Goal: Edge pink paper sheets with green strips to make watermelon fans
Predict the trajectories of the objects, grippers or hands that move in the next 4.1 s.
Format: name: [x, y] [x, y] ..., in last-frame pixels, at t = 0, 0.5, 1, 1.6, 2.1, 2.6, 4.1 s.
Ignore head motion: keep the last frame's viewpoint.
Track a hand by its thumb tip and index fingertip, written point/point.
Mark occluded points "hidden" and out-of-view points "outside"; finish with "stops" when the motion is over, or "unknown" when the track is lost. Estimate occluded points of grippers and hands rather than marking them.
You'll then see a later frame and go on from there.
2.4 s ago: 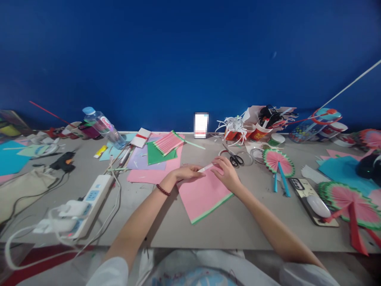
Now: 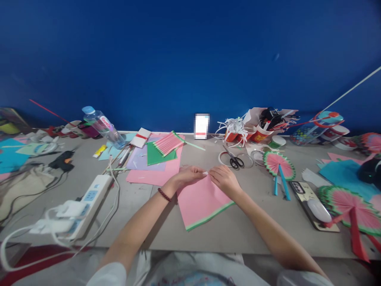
pink paper sheet with green edge: [204, 200] [203, 199] [209, 196] [208, 196] [208, 195] [205, 195] [209, 177]
right hand: [210, 174]/[207, 175] [212, 172]/[209, 174] [233, 156]/[233, 158] [237, 128]/[234, 131] [241, 127]/[237, 120] [214, 166]/[211, 159] [208, 155]/[203, 155]

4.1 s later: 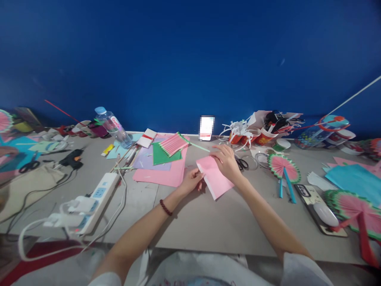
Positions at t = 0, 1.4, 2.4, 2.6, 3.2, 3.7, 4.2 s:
pink paper sheet with green edge: [214, 177] [212, 166] stops
white tape backing strip: [208, 186] [207, 173] hidden hidden hidden hidden hidden
left hand: [208, 173]/[203, 178] [205, 172]/[209, 179] [210, 178]/[209, 183] stops
right hand: [213, 156]/[208, 155] [219, 179]/[211, 175] [210, 178]/[208, 178] [211, 178]/[209, 179] [212, 176]/[211, 178] [213, 180]/[205, 177] [212, 180]/[206, 178]

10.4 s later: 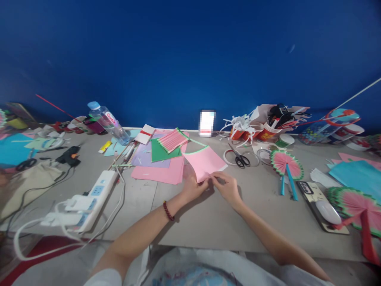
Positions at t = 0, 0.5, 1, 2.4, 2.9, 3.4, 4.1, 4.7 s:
pink paper sheet with green edge: [205, 162] [204, 162] [203, 162] [205, 163] [204, 162] [209, 163] [211, 168] [210, 169]
white tape backing strip: [220, 169] [220, 169] [219, 168] [218, 169] [221, 169] [237, 152] [261, 124] [238, 124]
left hand: [208, 180]/[209, 181] [208, 181]/[209, 183] [207, 180]/[209, 182] [210, 181]/[211, 185] [209, 177]/[214, 175] [205, 173]/[207, 179] [204, 179]/[206, 185] [205, 182]/[204, 191]
right hand: [213, 177]/[210, 178] [212, 178]/[209, 178] [212, 177]/[208, 178] [214, 177]/[211, 178] [224, 166]/[224, 169] unknown

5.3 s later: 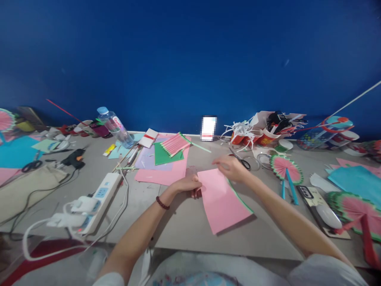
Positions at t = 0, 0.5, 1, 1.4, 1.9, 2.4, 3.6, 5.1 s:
pink paper sheet with green edge: [223, 200] [217, 193] [216, 192] [216, 192] [216, 192] [216, 192] [209, 195] [200, 188]
green paper strip: hidden hidden hidden hidden hidden [186, 155] [217, 178] [223, 175]
left hand: [203, 189]/[198, 194] [190, 160]/[192, 157] [182, 146]/[181, 147] [178, 146]/[179, 149] [182, 151]/[184, 152] [189, 157]/[188, 156] [207, 193]/[207, 186] [226, 194]/[223, 204]
right hand: [219, 165]/[211, 165] [212, 184]/[205, 179] [211, 185]/[205, 178] [211, 185]/[205, 178] [211, 185]/[205, 178] [211, 185]/[205, 178] [215, 175]/[212, 176] [223, 170]/[220, 171]

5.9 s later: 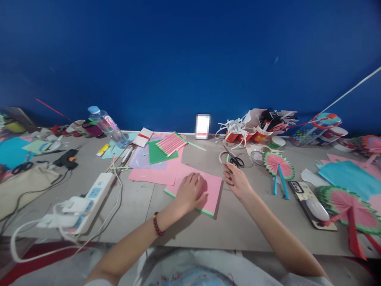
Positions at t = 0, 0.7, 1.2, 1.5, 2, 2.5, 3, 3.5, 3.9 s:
pink paper sheet with green edge: [195, 189] [224, 201] stops
green paper strip: [227, 161] [201, 173] [202, 179] stops
left hand: [206, 193]/[206, 182] [228, 213]/[222, 191] stops
right hand: [225, 163]/[223, 164] [201, 174]/[203, 176] [200, 178]/[204, 180] [201, 180]/[203, 181] [200, 180]/[204, 182] [201, 181]/[206, 183] [200, 181]/[205, 182] [200, 181]/[205, 183] [204, 180]/[207, 183]

